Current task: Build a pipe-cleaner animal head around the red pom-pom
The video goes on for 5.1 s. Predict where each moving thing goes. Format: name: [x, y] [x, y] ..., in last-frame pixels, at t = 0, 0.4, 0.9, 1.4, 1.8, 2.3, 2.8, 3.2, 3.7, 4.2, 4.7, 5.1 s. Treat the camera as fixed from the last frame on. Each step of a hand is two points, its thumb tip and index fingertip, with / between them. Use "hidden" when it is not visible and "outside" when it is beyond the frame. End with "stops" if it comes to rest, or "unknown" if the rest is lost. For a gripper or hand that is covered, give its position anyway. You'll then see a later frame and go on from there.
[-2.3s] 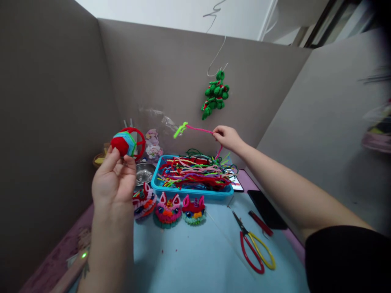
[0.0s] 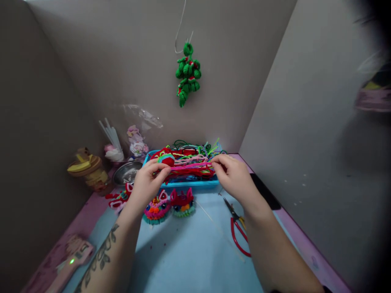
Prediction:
red pom-pom head with blue and green bands: [165, 158] [179, 165] [180, 170] [182, 173] [184, 173] [187, 175] stops
pink pipe cleaner: [190, 166] [193, 173] [200, 164] [200, 168] [199, 171] [199, 171] [199, 172] [201, 168] [198, 173] [200, 171] hidden hidden
left hand: [170, 168]/[171, 171] [181, 172]/[182, 178] [180, 172]/[172, 168] [185, 178]/[177, 164] [186, 181]/[180, 166] [189, 182]/[188, 172] [189, 184]/[190, 172] [185, 182]/[185, 162] [187, 185]/[185, 170] [181, 177]/[182, 170] [186, 180]/[190, 168] [184, 180]/[190, 173]
right hand: [215, 163]/[209, 166] [195, 174]/[189, 168] [205, 167]/[197, 166] [208, 169]/[200, 170] [204, 172]/[199, 174] [203, 171]/[200, 177] [203, 172]/[198, 177] [208, 168]/[203, 172] [204, 172]/[201, 177] [206, 171]/[203, 176] [202, 171]/[197, 173] [201, 172]/[196, 174]

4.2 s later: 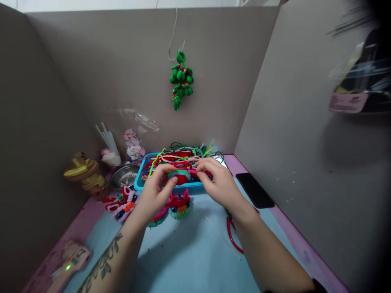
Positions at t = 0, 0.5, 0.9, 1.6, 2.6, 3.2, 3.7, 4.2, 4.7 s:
left hand: [176, 178]/[177, 172] [181, 181]/[185, 169] [179, 182]/[185, 174] [177, 181]/[183, 174] [176, 180]/[188, 178] [174, 180]/[186, 178] [176, 181]/[187, 178] [174, 181]/[183, 176] [173, 183]/[184, 181]
right hand: [200, 172]/[197, 177] [196, 172]/[191, 174] [196, 173]/[190, 175] [189, 174]/[187, 175] [183, 175]/[190, 178] [182, 177]/[189, 179] [181, 178]/[189, 180] [184, 176]/[187, 176] [181, 178]/[190, 180]

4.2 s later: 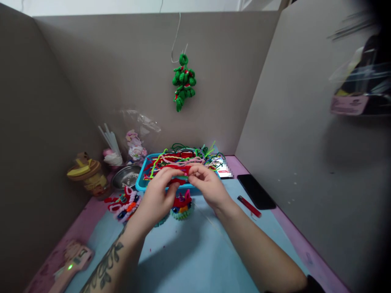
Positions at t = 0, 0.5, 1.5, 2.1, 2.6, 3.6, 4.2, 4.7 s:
pink pipe cleaner: hidden hidden [223, 217] [225, 219] hidden hidden [190, 179] [224, 224]
left hand: [177, 181]/[185, 176] [175, 183]/[187, 181] [178, 184]/[185, 179] [181, 185]/[185, 179] [180, 182]/[179, 176] [179, 183]/[176, 180] [175, 180]/[171, 179] [172, 182]/[176, 187]
right hand: [187, 177]/[189, 177] [184, 178]/[192, 181] [186, 181]/[192, 185] [187, 182]/[193, 184] [188, 176]/[188, 182] [188, 178]/[187, 182] [190, 173]/[191, 173] [183, 183]/[187, 186]

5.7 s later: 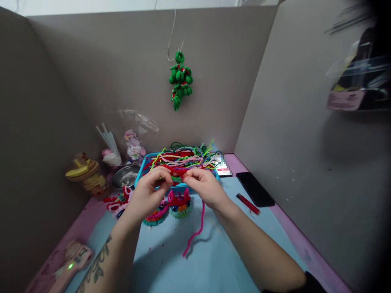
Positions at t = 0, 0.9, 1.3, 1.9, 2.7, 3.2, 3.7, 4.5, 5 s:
red pom-pom head with blue and green bands: [176, 177] [175, 176] [177, 176] [179, 190] [179, 174] [177, 176] [176, 182] [171, 169] [171, 177]
pink pipe cleaner: [202, 218] [210, 213] [212, 209] [221, 214] [218, 217] [218, 217] [222, 214] [210, 215] [207, 129]
left hand: [170, 182]/[171, 187] [173, 181]/[168, 179] [174, 179]/[167, 171] [175, 175]/[174, 182] [178, 179]/[177, 167] [179, 181]/[173, 162] [178, 184]/[175, 164] [168, 171]/[167, 157] [169, 174]/[173, 167]
right hand: [184, 179]/[189, 185] [184, 179]/[184, 182] [181, 184]/[180, 177] [185, 194]/[189, 188] [185, 180]/[186, 165] [185, 175]/[191, 170] [184, 181]/[185, 172] [183, 178]/[185, 165] [188, 173]/[185, 167]

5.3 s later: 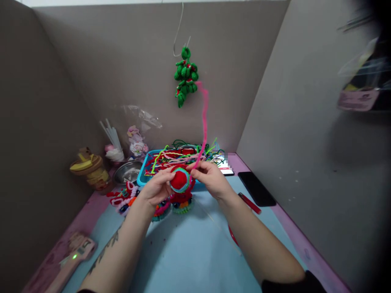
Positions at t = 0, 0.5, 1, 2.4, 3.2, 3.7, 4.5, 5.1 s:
red pom-pom head with blue and green bands: [181, 180] [181, 183] [184, 187] [158, 163] [160, 166] [165, 170] [172, 176] [157, 158]
pink pipe cleaner: [205, 127] [170, 130] [186, 140] [191, 189] [186, 194] [184, 185] [194, 189] [199, 175]
left hand: [177, 174]/[182, 168] [178, 178]/[184, 167] [187, 187]/[186, 174] [155, 166]/[148, 150] [155, 170]/[149, 151] [159, 175]/[164, 156] [170, 180]/[176, 168] [153, 160]/[153, 151]
right hand: [188, 171]/[188, 169] [186, 175]/[186, 169] [193, 167]/[194, 166] [203, 181]/[204, 188] [197, 184]/[197, 191] [191, 182]/[192, 190] [192, 177]/[186, 174] [212, 153]/[217, 152]

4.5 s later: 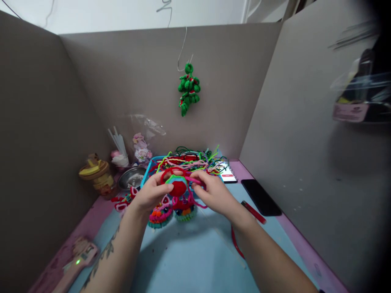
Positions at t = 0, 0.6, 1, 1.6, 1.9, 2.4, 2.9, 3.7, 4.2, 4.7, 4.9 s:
red pom-pom head with blue and green bands: [176, 182] [162, 165] [160, 164] [173, 175] [176, 179] [184, 184] [184, 184] [184, 185] [181, 182] [185, 183] [186, 187]
pink pipe cleaner: [197, 195] [202, 182] [200, 184] [197, 183] [194, 179] [195, 177] [195, 178] [194, 178] [193, 176] [193, 173] [199, 197]
left hand: [174, 185]/[179, 175] [158, 166]/[158, 157] [154, 163]/[156, 156] [169, 175]/[173, 162] [172, 180]/[176, 167] [180, 185]/[185, 171] [178, 185]/[184, 175] [178, 184]/[183, 176] [175, 180]/[180, 171] [180, 183]/[185, 175] [184, 187]/[185, 184]
right hand: [195, 184]/[189, 180] [214, 160]/[219, 159] [214, 158]/[211, 162] [199, 178]/[196, 179] [197, 180]/[195, 184] [198, 178]/[195, 181] [197, 178]/[196, 181] [198, 178]/[194, 179] [198, 175]/[197, 180] [197, 174]/[196, 179] [198, 173]/[195, 174]

